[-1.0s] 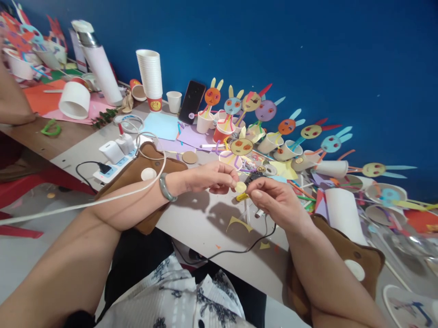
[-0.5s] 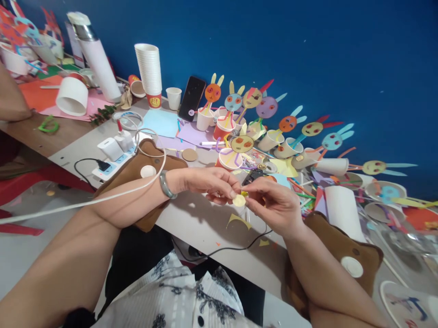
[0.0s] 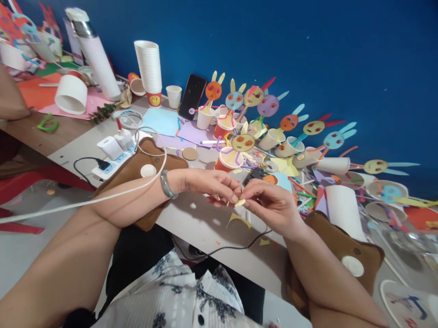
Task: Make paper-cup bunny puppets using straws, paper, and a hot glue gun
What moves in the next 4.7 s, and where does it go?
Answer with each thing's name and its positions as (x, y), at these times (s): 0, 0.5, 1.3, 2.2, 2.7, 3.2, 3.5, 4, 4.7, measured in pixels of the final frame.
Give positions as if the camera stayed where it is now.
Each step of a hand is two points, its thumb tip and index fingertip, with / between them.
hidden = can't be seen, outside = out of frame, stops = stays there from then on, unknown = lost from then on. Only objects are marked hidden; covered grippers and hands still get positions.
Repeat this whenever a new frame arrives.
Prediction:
small yellow paper disc: (240, 203) (242, 191) (249, 180) (240, 185) (236, 190) (261, 165) (249, 138) (219, 141) (218, 139)
left hand: (240, 208)/(235, 202) (241, 192)/(238, 185) (245, 191)/(241, 173) (229, 188)/(228, 187) (235, 191)/(229, 186) (218, 145)/(217, 136) (217, 145)/(220, 139) (215, 144)/(219, 140) (220, 144)/(218, 142)
right hand: (241, 199)/(242, 201) (239, 188)/(247, 191) (244, 180)/(252, 184) (239, 187)/(243, 185) (240, 187)/(239, 192) (263, 163)/(266, 164) (251, 138)/(255, 139) (221, 141)/(224, 143) (221, 140)/(221, 143)

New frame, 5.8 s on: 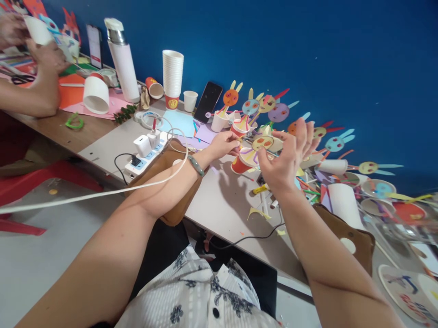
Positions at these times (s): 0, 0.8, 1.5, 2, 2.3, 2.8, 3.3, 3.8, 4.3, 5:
right hand: (259, 149)/(267, 136) (294, 164)/(305, 157) (290, 165)/(298, 159) (289, 165)/(297, 159) (287, 166)/(295, 160) (287, 166)/(293, 161) (286, 166)/(291, 161) (296, 169)/(305, 160) (243, 135)/(249, 132) (232, 134)/(245, 135)

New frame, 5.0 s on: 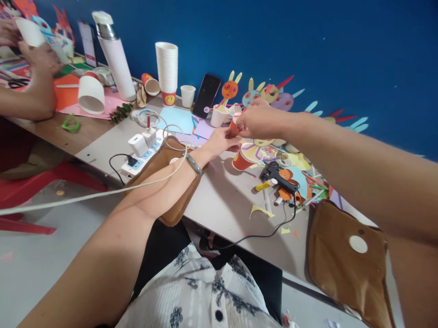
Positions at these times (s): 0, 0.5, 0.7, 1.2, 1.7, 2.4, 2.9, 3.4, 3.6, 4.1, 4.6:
right hand: (231, 129)/(245, 130) (238, 134)/(244, 135) (236, 134)/(241, 136) (234, 134)/(243, 135) (245, 129)/(235, 128) (232, 137)/(227, 129) (231, 138)/(222, 120) (231, 138)/(223, 120) (229, 139)/(223, 122) (229, 139)/(222, 120) (226, 136)/(225, 122)

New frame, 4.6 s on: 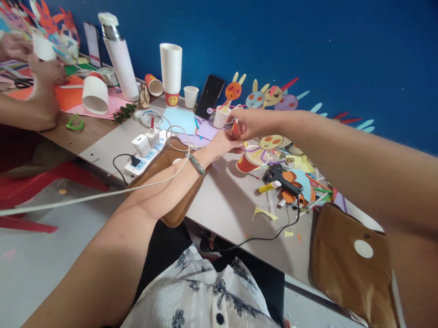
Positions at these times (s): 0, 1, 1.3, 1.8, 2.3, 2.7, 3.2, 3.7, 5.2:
left hand: (246, 144)/(240, 140) (245, 148)/(242, 139) (243, 149)/(242, 140) (233, 155)/(239, 146) (234, 157)/(235, 151) (250, 148)/(244, 142) (250, 146)/(243, 145) (245, 145)/(241, 146) (244, 152)/(240, 146)
right hand: (230, 137)/(229, 123) (254, 105)/(246, 99) (281, 108)/(275, 101) (308, 172)/(315, 173) (301, 172)/(300, 179) (312, 174)/(302, 190) (300, 179)/(320, 171) (300, 178)/(308, 175) (310, 159)/(322, 151)

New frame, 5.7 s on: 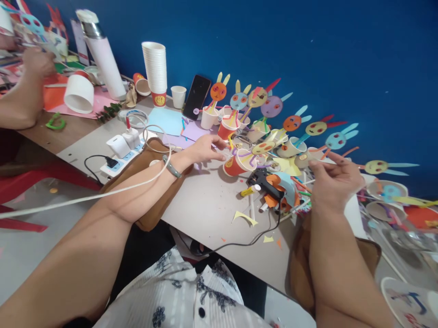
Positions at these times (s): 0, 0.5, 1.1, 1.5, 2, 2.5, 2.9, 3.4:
left hand: (225, 159)/(225, 148) (228, 166)/(226, 150) (229, 171)/(230, 154) (231, 175)/(230, 163) (233, 173)/(231, 164) (233, 173)/(236, 162) (233, 172)/(234, 160) (232, 170)/(232, 158)

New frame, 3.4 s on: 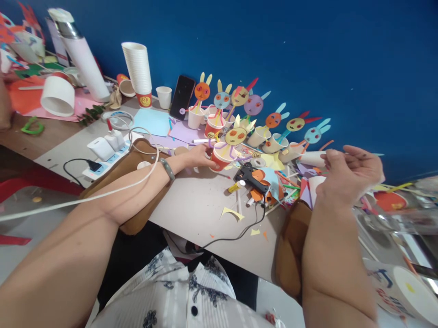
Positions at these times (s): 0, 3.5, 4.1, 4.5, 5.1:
red cup puppet with yellow bunny head: (224, 152) (225, 140) (226, 140) (225, 139) (224, 137)
left hand: (218, 168)/(219, 155) (223, 159)/(222, 149) (222, 159)/(222, 150) (222, 157)/(222, 149) (223, 156)/(223, 146)
right hand: (326, 152)/(344, 149) (315, 168)/(326, 151) (253, 145)/(255, 141) (269, 146)/(268, 149) unknown

